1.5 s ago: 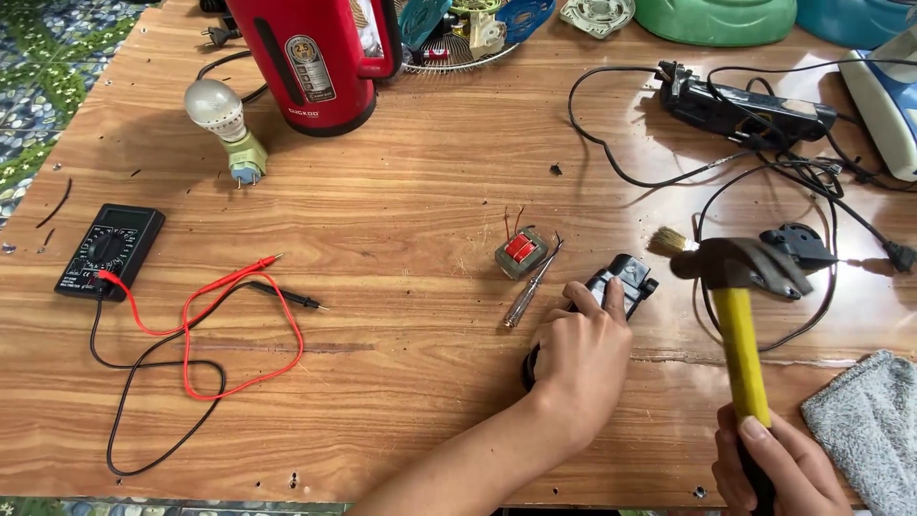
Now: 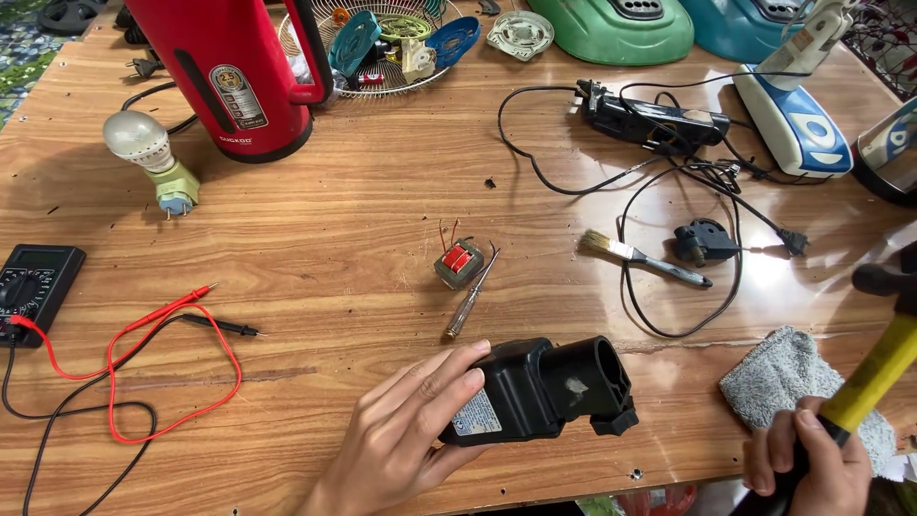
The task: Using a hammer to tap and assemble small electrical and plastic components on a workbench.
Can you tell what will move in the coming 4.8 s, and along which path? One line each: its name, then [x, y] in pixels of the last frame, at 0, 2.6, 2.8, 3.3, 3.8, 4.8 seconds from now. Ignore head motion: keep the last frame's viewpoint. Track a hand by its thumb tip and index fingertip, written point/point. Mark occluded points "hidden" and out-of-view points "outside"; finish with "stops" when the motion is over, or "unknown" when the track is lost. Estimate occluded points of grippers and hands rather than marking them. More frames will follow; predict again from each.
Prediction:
yellow-handled claw hammer: [874, 376] [634, 369] [643, 348] [634, 359] [630, 369] [637, 381]
black plastic housing with orange ring: [523, 390] [456, 284] [427, 297] [448, 335] [474, 368] [509, 374]
left hand: [490, 442]/[475, 375] [409, 292]/[475, 255] [363, 319]/[429, 266] [408, 372]/[444, 303] [477, 417]/[468, 321] [512, 427]/[493, 324]
right hand: [798, 416]/[797, 425] [648, 450]/[614, 445] [633, 416]/[618, 414] [596, 419]/[614, 415] [591, 427]/[607, 408] [587, 442]/[596, 445]

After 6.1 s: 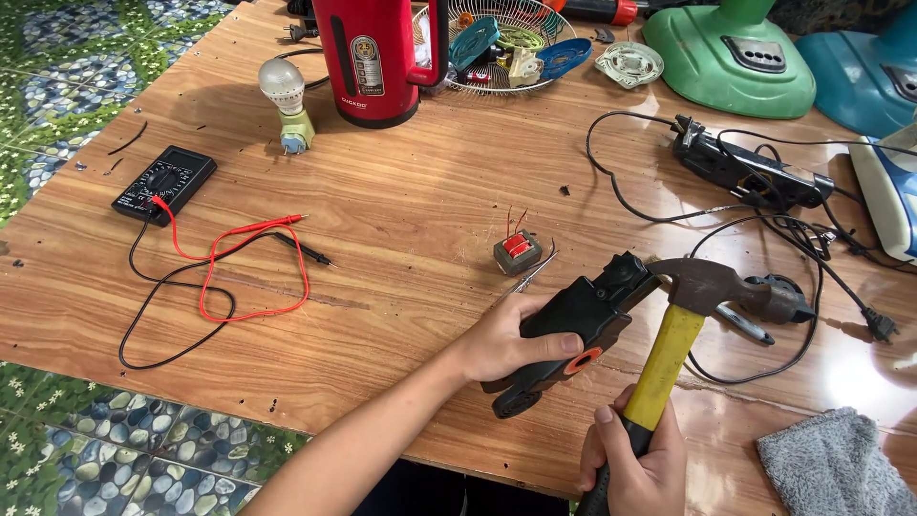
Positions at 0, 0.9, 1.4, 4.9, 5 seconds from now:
yellow-handled claw hammer: [669, 355] [747, 328] [759, 340] [888, 405] [860, 278]
black plastic housing with orange ring: [570, 327] [638, 287] [656, 266] [705, 263] [705, 263]
left hand: [579, 343]/[585, 335] [636, 338]/[631, 286] [649, 316]/[643, 227] [604, 297]/[605, 240] [610, 298]/[611, 240]
right hand: [604, 405]/[613, 409] [683, 388]/[684, 363] [722, 387]/[716, 408] [899, 314]/[905, 360] [796, 299]/[817, 345]

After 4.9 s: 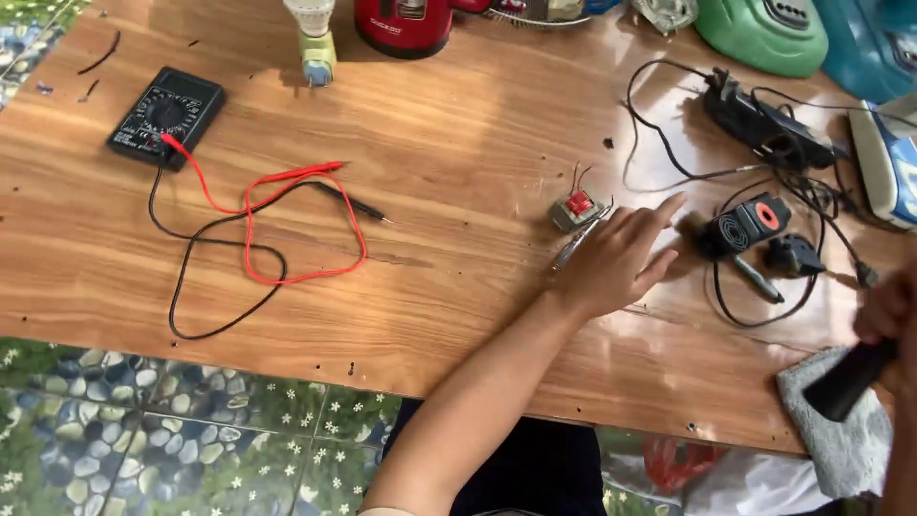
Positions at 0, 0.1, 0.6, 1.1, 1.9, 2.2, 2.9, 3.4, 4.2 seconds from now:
yellow-handled claw hammer: [888, 337] [889, 232] [799, 259] [803, 270] outside [851, 386] [756, 101] [703, 91] [588, 97]
black plastic housing with orange ring: [748, 225] [748, 225] [748, 225] [748, 225] [809, 139] [597, 66] [546, 86] [477, 99] [482, 109]
left hand: [673, 252]/[684, 198] [678, 252]/[690, 199] [678, 262]/[686, 207] [698, 249]/[700, 201] [762, 176]/[739, 129] [572, 88]/[542, 66] [537, 116]/[506, 93] [489, 146]/[438, 131] [475, 165]/[444, 139]
right hand: [912, 263]/[908, 301] [824, 249]/[841, 290] [757, 271]/[777, 299] [777, 287]/[759, 297] [904, 369]/[848, 340] [911, 360]/[801, 376] [704, 131]/[699, 143] [680, 128]/[673, 150] [603, 136]/[607, 142]

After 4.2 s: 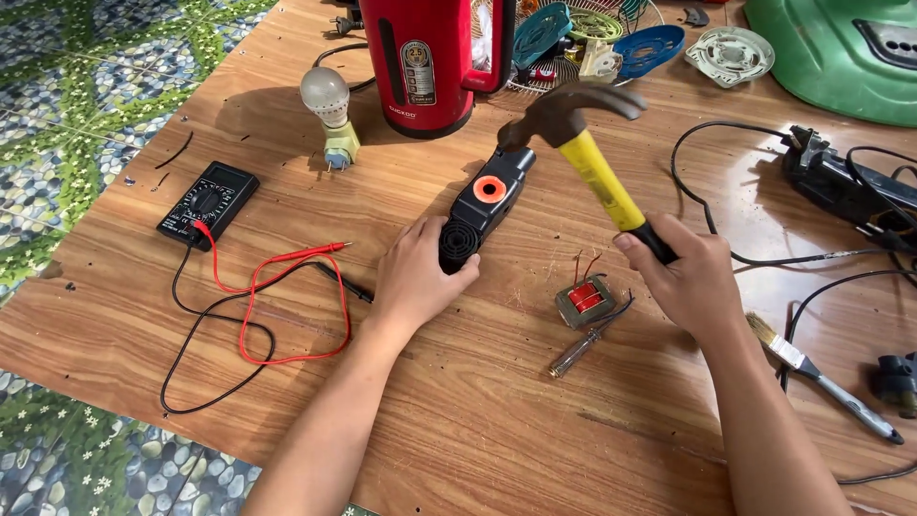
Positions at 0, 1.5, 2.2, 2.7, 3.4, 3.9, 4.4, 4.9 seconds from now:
yellow-handled claw hammer: [606, 189] [753, 193] outside [584, 223] [644, 203] outside outside [619, 198]
left hand: [474, 261]/[449, 229] [483, 248]/[436, 220] [511, 276]/[453, 210] [491, 300]/[415, 226] [485, 263]/[450, 234] [493, 269]/[455, 251] [494, 271]/[454, 240] [488, 272]/[455, 241]
right hand: [624, 234]/[632, 240] [764, 240]/[733, 247] [877, 276]/[824, 273] [624, 257]/[634, 243] [666, 253]/[681, 243] outside/[888, 296] [844, 269]/[814, 282] [645, 243]/[659, 238]

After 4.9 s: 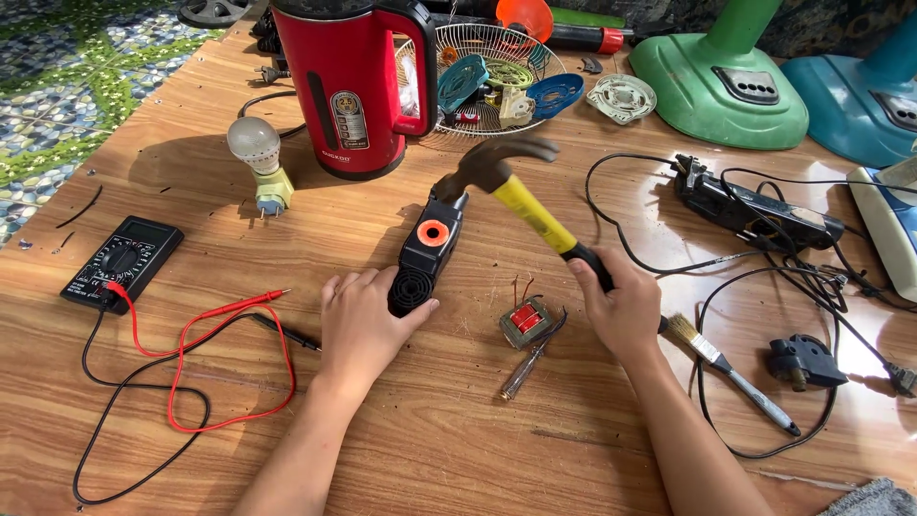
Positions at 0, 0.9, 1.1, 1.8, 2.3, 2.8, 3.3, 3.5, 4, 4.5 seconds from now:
yellow-handled claw hammer: [545, 224] [534, 231] [620, 208] [851, 249] [595, 220] [509, 255] [510, 253] [528, 244] [817, 241] [690, 224]
left hand: [433, 302]/[398, 274] [439, 298]/[399, 282] [437, 298]/[397, 280] [440, 297]/[399, 293] [438, 298]/[399, 283] [439, 296]/[400, 289] [439, 297]/[402, 288] [439, 297]/[399, 281] stops
right hand: [570, 261]/[582, 256] [564, 263]/[576, 260] [636, 253]/[627, 258] [788, 289]/[735, 283] [611, 260]/[613, 262] [545, 279]/[559, 271] [546, 280]/[565, 281] [560, 274]/[573, 281] [769, 288]/[698, 284] [687, 263]/[645, 278]

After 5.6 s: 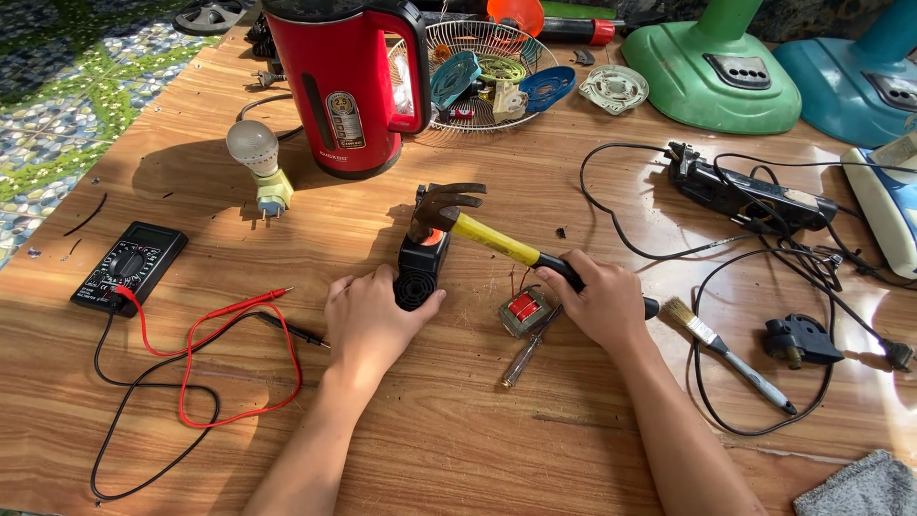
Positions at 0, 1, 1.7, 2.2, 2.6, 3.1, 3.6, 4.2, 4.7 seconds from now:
yellow-handled claw hammer: [509, 247] [788, 219] [735, 211] [559, 220] [506, 249] [504, 250] [504, 248] [743, 221] [708, 216]
left hand: [440, 292]/[396, 291] [442, 300]/[396, 295] outside/[744, 474] outside/[733, 468] outside/[713, 461] outside/[729, 489] outside/[719, 481] outside outside/[761, 512]
right hand: [543, 274]/[560, 270] [747, 262]/[689, 268] [715, 254]/[677, 272] [588, 256]/[608, 280] [541, 273]/[570, 278] [539, 274]/[569, 278] [540, 273]/[567, 278] [725, 265]/[679, 276] [701, 258]/[665, 278]

